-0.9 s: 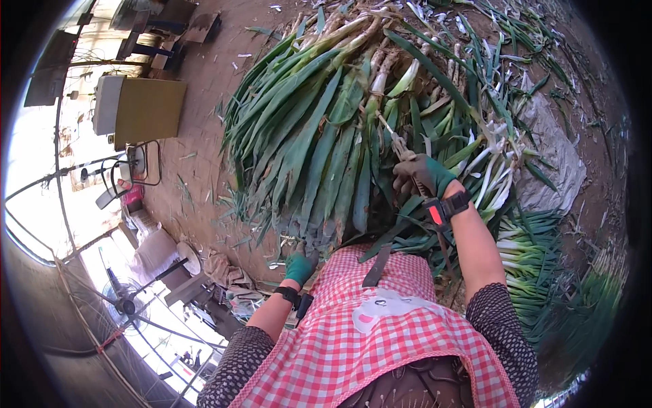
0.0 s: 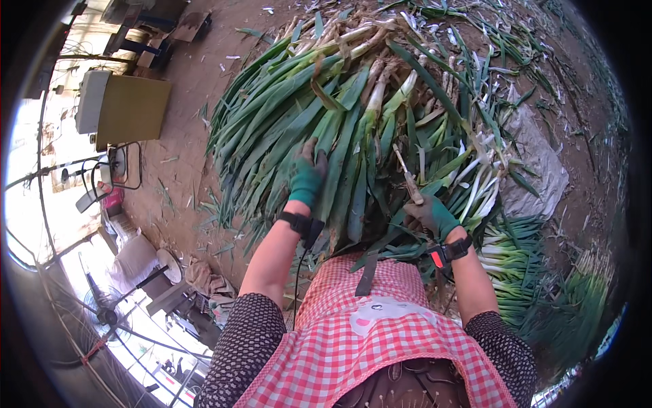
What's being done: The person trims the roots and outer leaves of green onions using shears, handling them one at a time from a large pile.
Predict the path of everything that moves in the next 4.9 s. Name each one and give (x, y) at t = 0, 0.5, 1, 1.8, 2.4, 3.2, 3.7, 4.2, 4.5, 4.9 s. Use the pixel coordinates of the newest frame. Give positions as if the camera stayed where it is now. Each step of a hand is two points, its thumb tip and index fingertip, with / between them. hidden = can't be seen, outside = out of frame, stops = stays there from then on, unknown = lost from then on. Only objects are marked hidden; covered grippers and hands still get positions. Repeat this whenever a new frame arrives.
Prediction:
metal shears: (410, 182) (423, 199) (378, 177) (371, 142) (374, 149) (369, 119) (381, 125) (389, 188) (392, 188) (396, 189)
large green onion with long white stalk: (339, 107) (360, 121) (364, 132) (369, 151) (373, 161) (379, 170) (386, 172) (375, 170) (423, 178) (491, 207)
thick green onion with broad leaves: hidden hidden hidden hidden hidden hidden hidden hidden (365, 152) (361, 136)
left hand: (319, 152)/(306, 139) (347, 198)/(330, 184) (355, 161)/(340, 149) (363, 171)/(359, 169) (369, 187)/(359, 185) (376, 194)/(361, 194) (383, 196)/(372, 187) (360, 187)/(361, 188) (404, 206)/(405, 200) (352, 170)/(337, 154)
right hand: (398, 208)/(400, 213) (407, 224)/(410, 224) (377, 199)/(386, 203) (371, 150)/(375, 153) (370, 157)/(375, 161) (368, 131)/(372, 133) (376, 139)/(381, 140) (383, 207)/(393, 205) (396, 171)/(403, 168) (478, 198)/(487, 193)

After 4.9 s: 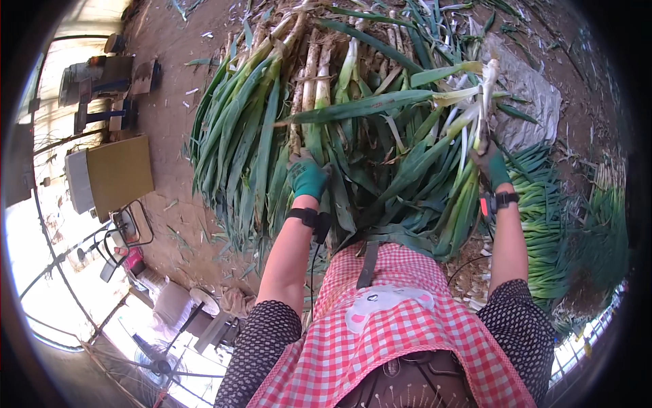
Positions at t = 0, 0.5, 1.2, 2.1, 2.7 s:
metal shears: (367, 167) (372, 166) (354, 142) (366, 174) (341, 103)
large green onion with long white stalk: (478, 155) (462, 144) stops
thick green onion with broad leaves: (318, 124) (335, 129) (337, 136) (344, 143) (343, 144)
left hand: (322, 161)/(302, 150) (330, 166)/(324, 158) (335, 170)/(337, 162) (337, 165)/(334, 162) (333, 194)/(339, 178)
right hand: (466, 148)/(475, 138) (368, 197)/(377, 190) (357, 154)/(363, 156) (366, 195)/(375, 196) (338, 116)/(345, 116)

